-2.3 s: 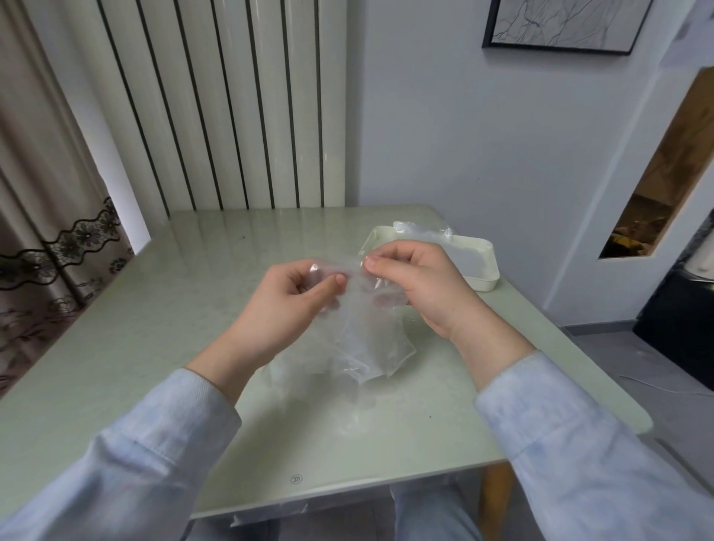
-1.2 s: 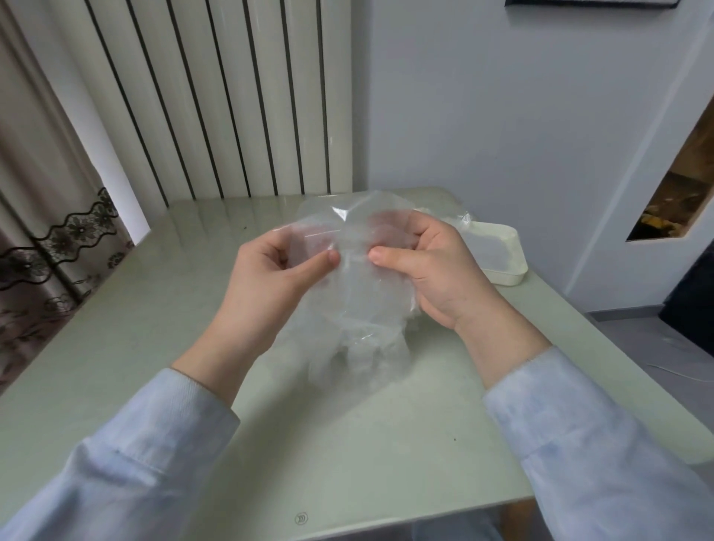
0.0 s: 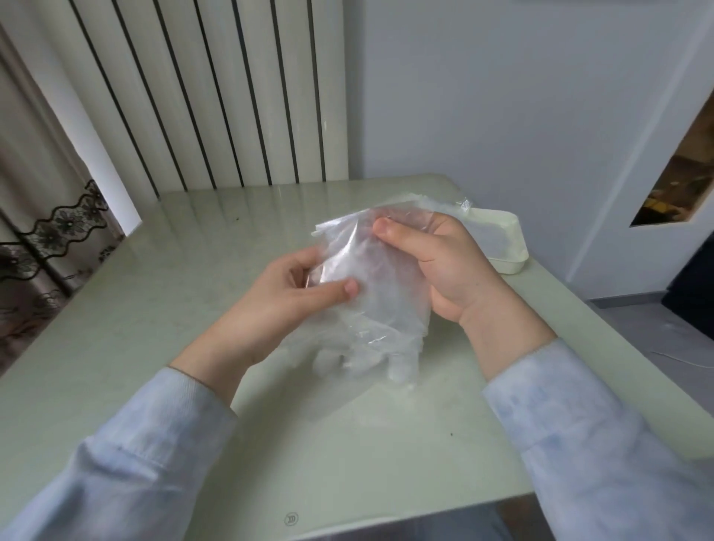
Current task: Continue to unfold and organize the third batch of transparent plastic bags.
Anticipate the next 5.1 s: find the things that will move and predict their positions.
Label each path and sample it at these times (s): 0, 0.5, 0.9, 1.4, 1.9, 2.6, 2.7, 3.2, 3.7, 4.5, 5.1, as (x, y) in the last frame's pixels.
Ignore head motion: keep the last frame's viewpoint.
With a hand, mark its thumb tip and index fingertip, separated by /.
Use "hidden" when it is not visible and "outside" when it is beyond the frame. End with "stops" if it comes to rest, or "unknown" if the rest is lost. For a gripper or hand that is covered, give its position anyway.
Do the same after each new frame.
bunch of clear plastic gloves: (370, 297) (440, 345) (436, 372) (438, 373) (442, 383) (442, 384) (442, 382) (442, 380) (487, 395) (454, 389) (441, 368)
clear plastic glove: hidden hidden (336, 305) (331, 305) (382, 311) (385, 350) (380, 346) (382, 340) (399, 399) (418, 361) hidden
left hand: (360, 289)/(361, 272) (388, 339)/(391, 344) (370, 378)/(361, 320) (322, 263)/(326, 278) (389, 284)/(395, 270) (365, 326)/(376, 294) (369, 322)/(367, 275) (374, 290)/(366, 263) (425, 337)/(448, 301) (424, 281)/(436, 243) (410, 279)/(406, 242)
right hand: (376, 229)/(370, 224) (431, 257)/(428, 258) (431, 300)/(459, 309) (431, 301)/(425, 295) (423, 301)/(415, 297) (429, 303)/(423, 290) (429, 302)/(423, 289) (427, 306)/(419, 294) (421, 305)/(418, 307) (419, 300)/(415, 297) (430, 307)/(421, 292)

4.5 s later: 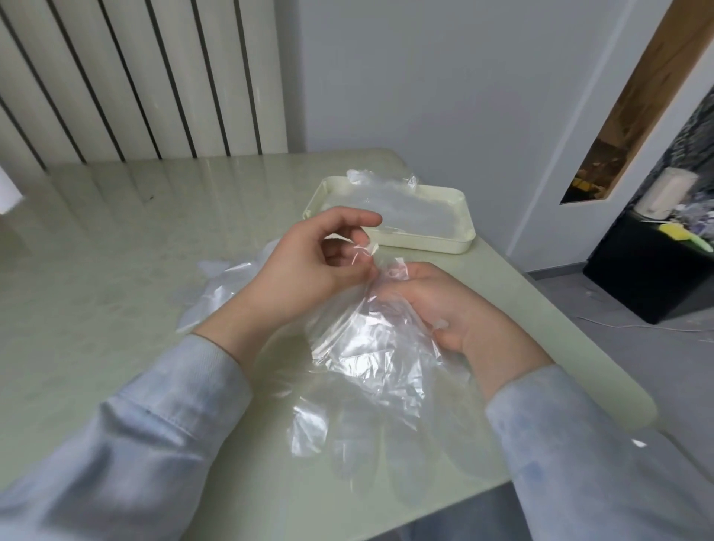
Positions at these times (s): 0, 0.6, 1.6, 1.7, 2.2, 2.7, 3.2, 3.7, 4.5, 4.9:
bunch of clear plastic gloves: (402, 385) (388, 362) (395, 359) (395, 359) (394, 358) (395, 359) (410, 386) (406, 384) (403, 368) (397, 367)
clear plastic glove: hidden hidden hidden hidden (296, 295) (299, 284) (372, 335) (375, 345) (359, 345) (295, 262)
left hand: (367, 267)/(379, 224) (351, 266)/(347, 223) (320, 304)/(301, 307) (316, 301)/(299, 305) (283, 280)/(312, 270) (299, 241)/(299, 265) (362, 266)/(366, 271) (352, 274)/(359, 282) (329, 255)/(343, 254) (286, 194)/(305, 198)
right hand: (362, 288)/(358, 285) (375, 295)/(365, 279) (392, 279)/(396, 278) (390, 278)/(396, 278) (390, 278)/(392, 278) (387, 279)/(393, 281) (399, 265)/(393, 282) (413, 228)/(404, 243) (398, 253)/(391, 249) (397, 260)/(389, 266)

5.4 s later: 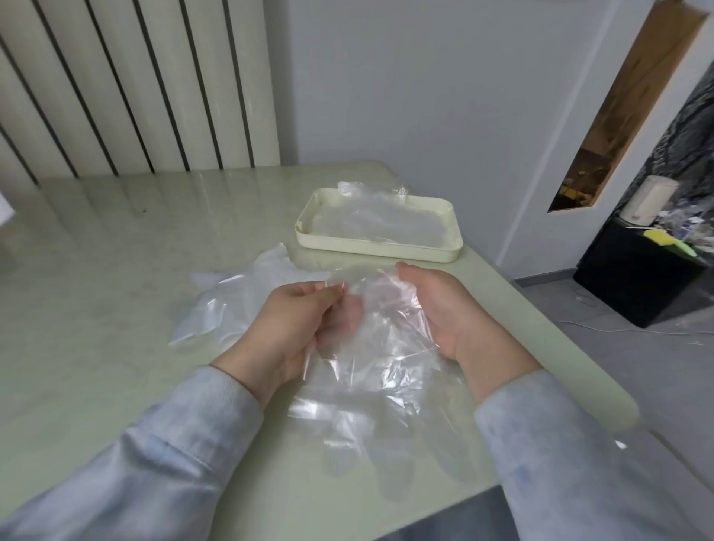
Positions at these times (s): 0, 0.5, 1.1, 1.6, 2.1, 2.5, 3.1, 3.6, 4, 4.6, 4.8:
bunch of clear plastic gloves: (393, 379) (389, 373) (375, 354) (381, 361) (389, 363) (387, 359) (395, 353) (395, 352) (393, 353) (399, 394) (398, 382)
clear plastic glove: hidden hidden hidden hidden hidden (294, 301) (293, 301) (282, 304) (277, 285) (377, 338) (379, 349)
left hand: (342, 289)/(347, 302) (330, 261)/(331, 264) (341, 290)/(335, 264) (302, 303)/(316, 269) (308, 306)/(288, 321) (294, 295)/(277, 311) (276, 310)/(276, 320) (292, 262)/(258, 291) (283, 229)/(283, 242) (369, 276)/(396, 283) (362, 275)/(376, 276)
right hand: (387, 257)/(381, 269) (376, 291)/(375, 280) (382, 266)/(386, 262) (386, 284)/(387, 281) (394, 282)/(394, 284) (403, 275)/(405, 275) (421, 279)/(413, 273) (410, 282)/(405, 274) (407, 286)/(401, 279) (399, 274)/(401, 277) (395, 285)/(385, 280)

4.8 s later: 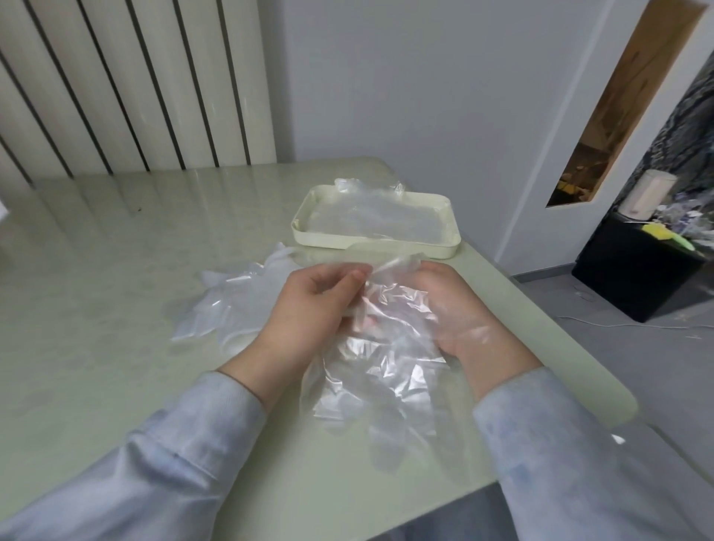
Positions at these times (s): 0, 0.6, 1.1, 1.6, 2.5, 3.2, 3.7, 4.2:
bunch of clear plastic gloves: (396, 379) (386, 352) (385, 354) (386, 352) (396, 370) (397, 361) (394, 360) (378, 354)
clear plastic glove: hidden hidden hidden (276, 317) (373, 354) (353, 381) (355, 364) hidden
left hand: (358, 272)/(373, 272) (346, 271)/(350, 272) (290, 340)/(292, 326) (290, 312)/(281, 314) (357, 287)/(367, 275) (329, 299)/(366, 283) (349, 278)/(356, 260) (300, 309)/(326, 280)
right hand: (392, 282)/(382, 276) (385, 283)/(389, 272) (395, 285)/(403, 279) (394, 285)/(402, 281) (392, 284)/(389, 279) (383, 294)/(379, 284) (380, 247)/(378, 265) (392, 289)/(399, 277)

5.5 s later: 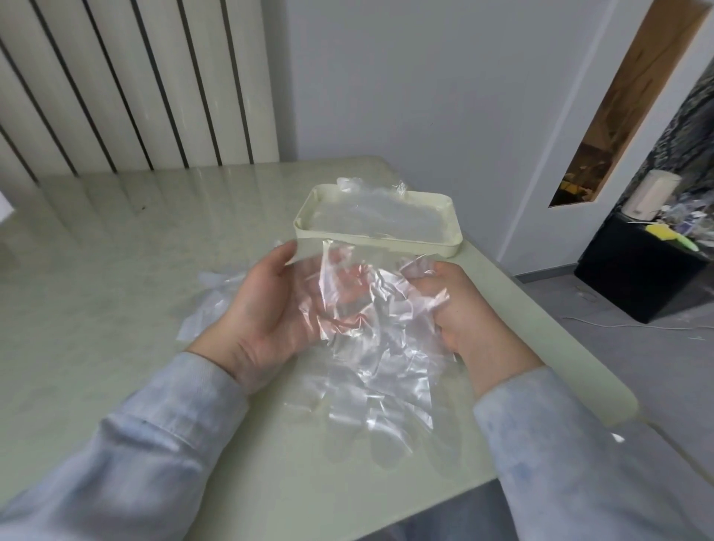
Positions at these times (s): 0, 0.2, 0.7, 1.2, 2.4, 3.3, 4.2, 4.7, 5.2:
bunch of clear plastic gloves: (385, 370) (386, 370) (387, 374) (380, 353) (378, 352) (385, 372) (404, 371) (391, 367) (381, 355)
clear plastic glove: (357, 307) (352, 325) (374, 332) hidden hidden hidden hidden hidden hidden
clear plastic glove: hidden hidden hidden hidden (255, 262) (361, 328) (358, 364) (361, 363) hidden
left hand: (308, 241)/(353, 254) (345, 276)/(354, 273) (358, 293)/(362, 268) (324, 270)/(323, 246) (222, 214)/(240, 200) (357, 292)/(369, 256) (367, 270)/(344, 264) (351, 290)/(353, 271) (344, 271)/(348, 250)
right hand: (392, 282)/(397, 280) (395, 287)/(399, 281) (398, 227)/(389, 264) (391, 287)/(392, 284) (394, 287)/(395, 279) (392, 295)/(386, 285) (391, 293)/(385, 288) (386, 281)/(384, 280) (371, 282)/(370, 272)

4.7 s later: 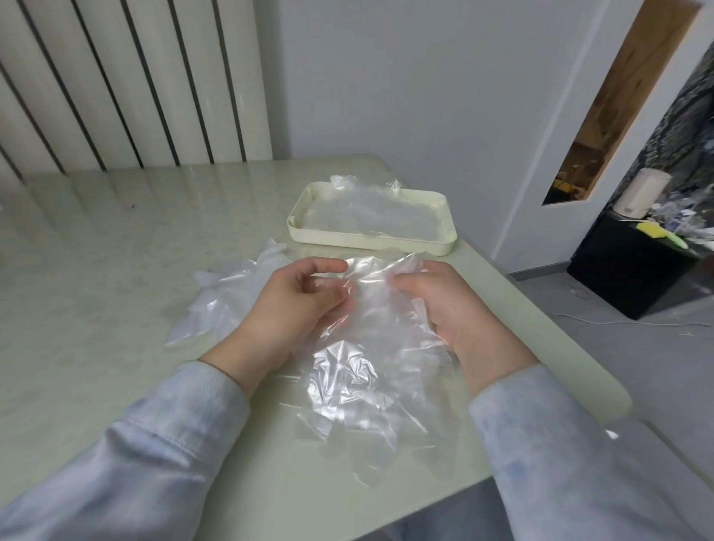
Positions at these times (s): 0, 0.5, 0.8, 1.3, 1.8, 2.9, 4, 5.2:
bunch of clear plastic gloves: (385, 366) (375, 354) (371, 353) (366, 351) (366, 351) (390, 369) (390, 366) (365, 349)
clear plastic glove: hidden hidden hidden hidden (263, 320) (325, 355) (360, 354) hidden
left hand: (345, 288)/(346, 270) (338, 269)/(341, 248) (329, 272)/(332, 244) (289, 342)/(296, 312) (278, 321)/(277, 307) (341, 247)/(349, 248) (356, 269)/(349, 255) (289, 322)/(294, 315)
right hand: (380, 280)/(378, 279) (364, 280)/(364, 270) (374, 292)/(377, 280) (384, 287)/(388, 281) (377, 286)/(387, 282) (373, 295)/(381, 282) (388, 216)/(374, 249) (385, 279)/(389, 277)

